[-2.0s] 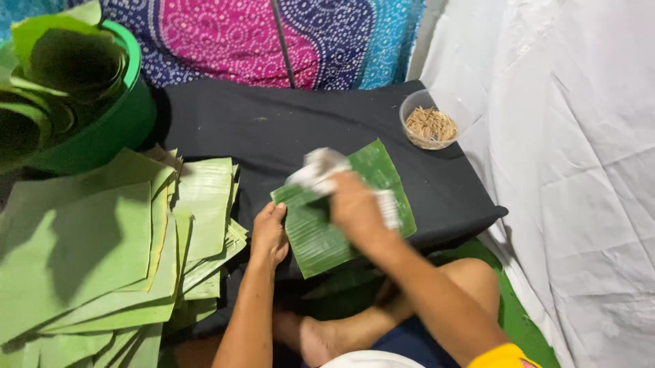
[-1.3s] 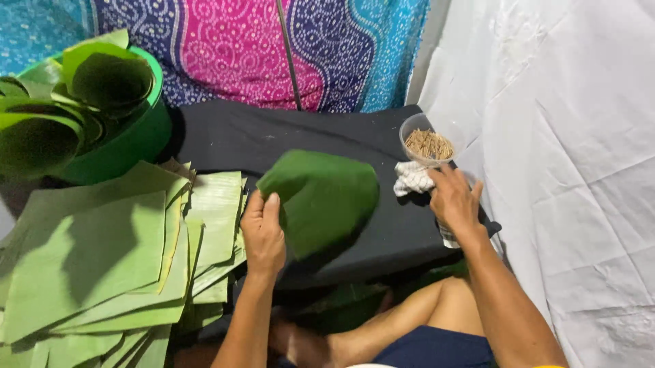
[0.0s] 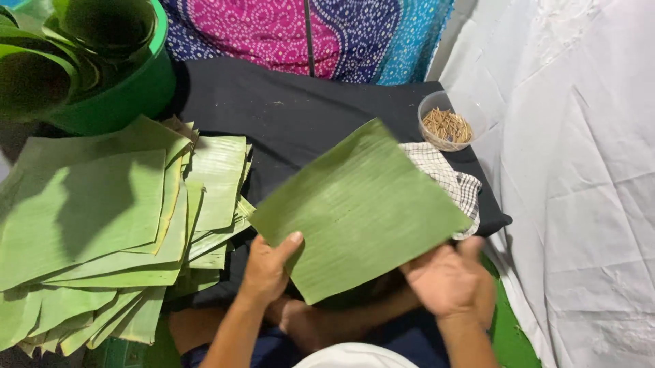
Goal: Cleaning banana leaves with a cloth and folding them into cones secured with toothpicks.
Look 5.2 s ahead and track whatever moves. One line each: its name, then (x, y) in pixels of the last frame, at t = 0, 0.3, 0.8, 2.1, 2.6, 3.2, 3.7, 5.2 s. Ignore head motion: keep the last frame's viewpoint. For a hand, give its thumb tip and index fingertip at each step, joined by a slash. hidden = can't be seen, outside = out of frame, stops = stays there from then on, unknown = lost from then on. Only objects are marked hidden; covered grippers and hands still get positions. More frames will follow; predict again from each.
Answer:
green banana leaf sheet: (358, 210) (381, 218) (371, 207) (362, 211) (368, 213) (359, 212) (356, 215) (355, 224)
left hand: (299, 236)/(301, 216) (321, 195)/(320, 175) (364, 212)/(360, 190) (353, 178)/(366, 151) (355, 172)/(361, 170) (332, 189)/(340, 182) (334, 196)/(342, 181) (323, 207)/(329, 194)
right hand: (477, 238)/(421, 216) (465, 213)/(433, 190) (407, 204)/(400, 184) (409, 229)/(386, 204) (423, 222)/(413, 191) (399, 227)/(391, 212) (405, 234)/(393, 220) (399, 250)/(398, 234)

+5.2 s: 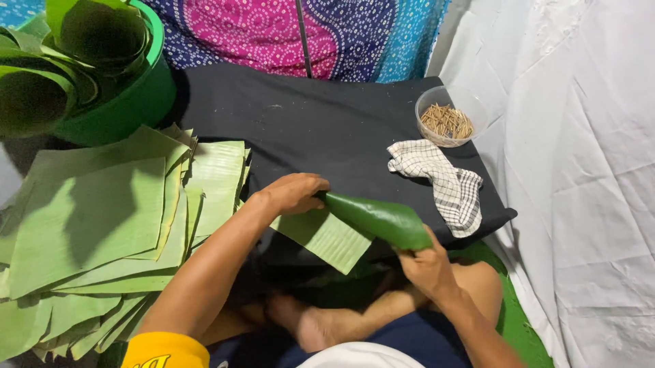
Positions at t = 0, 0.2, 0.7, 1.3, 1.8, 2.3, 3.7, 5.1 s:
green banana leaf sheet: (353, 223) (357, 201) (359, 188) (360, 182) (353, 178) (340, 204) (351, 225) (329, 224)
left hand: (320, 207)/(327, 195) (325, 197)/(323, 183) (338, 208)/(329, 187) (344, 227)/(326, 204) (360, 248)/(351, 223) (326, 205)/(299, 158) (346, 245)/(343, 166) (321, 212)/(311, 184)
right hand: (397, 247)/(396, 231) (407, 245)/(412, 224) (394, 233)/(416, 197) (376, 204)/(387, 175) (350, 220)/(362, 187) (369, 239)/(350, 225) (357, 248)/(345, 239) (354, 232)/(349, 210)

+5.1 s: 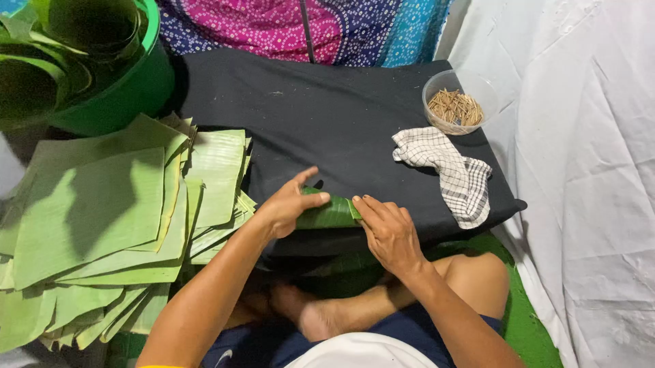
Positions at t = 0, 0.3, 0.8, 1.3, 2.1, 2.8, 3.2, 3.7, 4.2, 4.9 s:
green banana leaf sheet: (336, 213) (337, 208) (343, 207) (350, 203) (340, 208) (338, 204) (339, 204) (337, 206) (339, 197) (339, 210)
left hand: (327, 200)/(317, 171) (331, 220)/(322, 172) (334, 214)/(320, 175) (336, 214)/(323, 173) (328, 204)/(322, 165) (337, 216)/(336, 154) (344, 217)/(325, 150) (338, 202)/(316, 143) (333, 207)/(307, 142) (345, 221)/(341, 212)
right hand: (362, 221)/(357, 199) (367, 215)/(360, 200) (368, 207)/(365, 198) (374, 211)/(371, 204) (366, 223)/(359, 208) (358, 223)/(361, 202) (357, 224)/(360, 202) (357, 221)/(360, 201) (359, 221)/(365, 203) (357, 230)/(360, 207)

